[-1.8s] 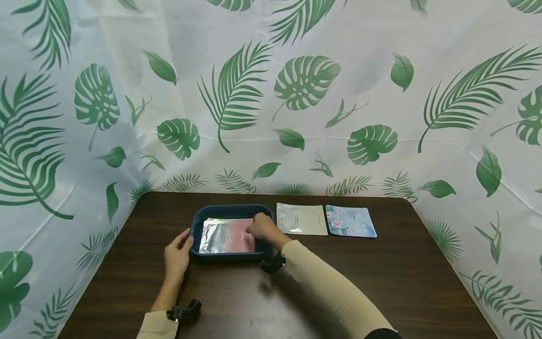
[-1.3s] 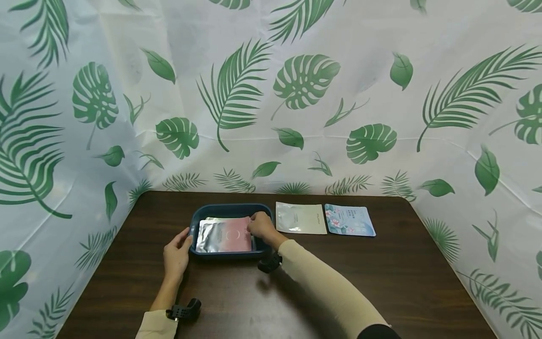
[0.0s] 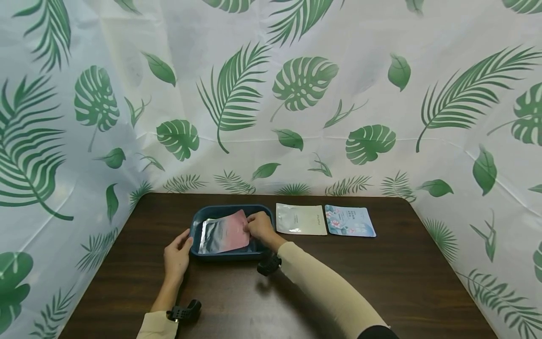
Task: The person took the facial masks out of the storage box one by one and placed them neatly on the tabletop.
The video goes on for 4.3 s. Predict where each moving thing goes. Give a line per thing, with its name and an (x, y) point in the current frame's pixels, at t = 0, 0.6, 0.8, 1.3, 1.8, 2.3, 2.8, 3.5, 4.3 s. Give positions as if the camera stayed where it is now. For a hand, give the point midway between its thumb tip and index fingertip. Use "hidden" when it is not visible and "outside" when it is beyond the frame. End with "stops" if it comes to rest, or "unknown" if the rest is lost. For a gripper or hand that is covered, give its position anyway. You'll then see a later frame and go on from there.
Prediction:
pink and silver mask packet: (226, 234) (232, 229) (233, 228) (239, 221) (254, 212) (280, 210) (300, 218) (307, 233) (305, 248)
right hand: (253, 227) (258, 220) (260, 218) (265, 212) (282, 205) (309, 203) (329, 213) (336, 227) (332, 244)

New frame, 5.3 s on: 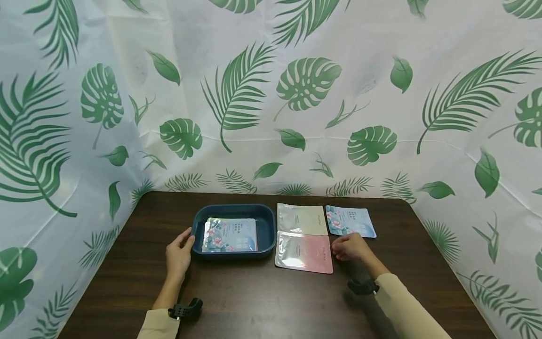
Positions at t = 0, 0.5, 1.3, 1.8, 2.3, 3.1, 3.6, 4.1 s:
right hand: (342, 246) (339, 235) (331, 218) (317, 212) (304, 209) (278, 212) (266, 218) (261, 225)

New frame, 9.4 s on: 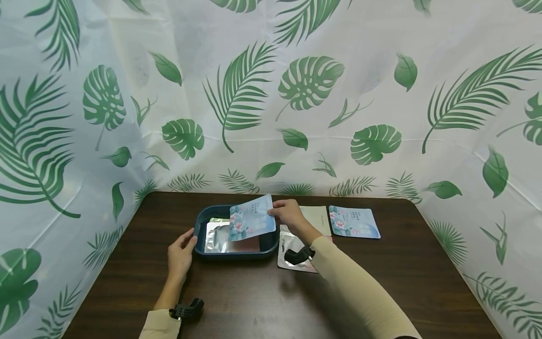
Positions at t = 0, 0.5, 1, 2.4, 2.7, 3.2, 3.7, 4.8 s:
blue floral mask packet: (252, 218) (265, 209) (281, 206) (335, 221) (346, 228) (355, 242) (360, 251) (363, 254)
right hand: (277, 211) (291, 202) (308, 199) (363, 215) (373, 222) (382, 237) (389, 246) (396, 252)

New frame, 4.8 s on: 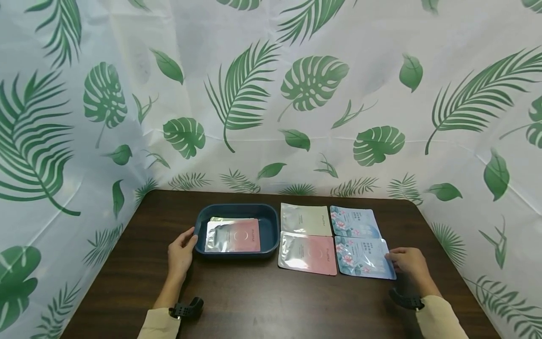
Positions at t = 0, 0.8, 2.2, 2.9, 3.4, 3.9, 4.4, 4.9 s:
right hand: (398, 255) (392, 244) (361, 214) (342, 201) (327, 200) (314, 198) (303, 200) (291, 203)

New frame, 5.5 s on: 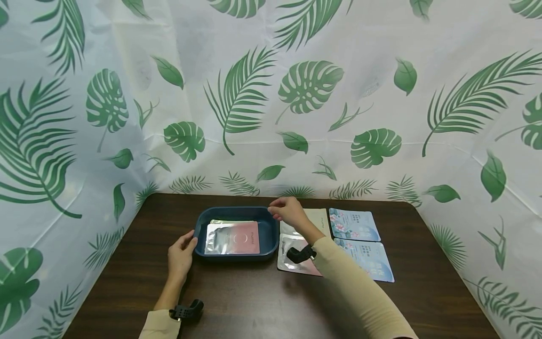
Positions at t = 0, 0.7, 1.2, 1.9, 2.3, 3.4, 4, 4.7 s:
right hand: (278, 207) (266, 219) (263, 230) (259, 236) (258, 235) (257, 229) (258, 230) (260, 226)

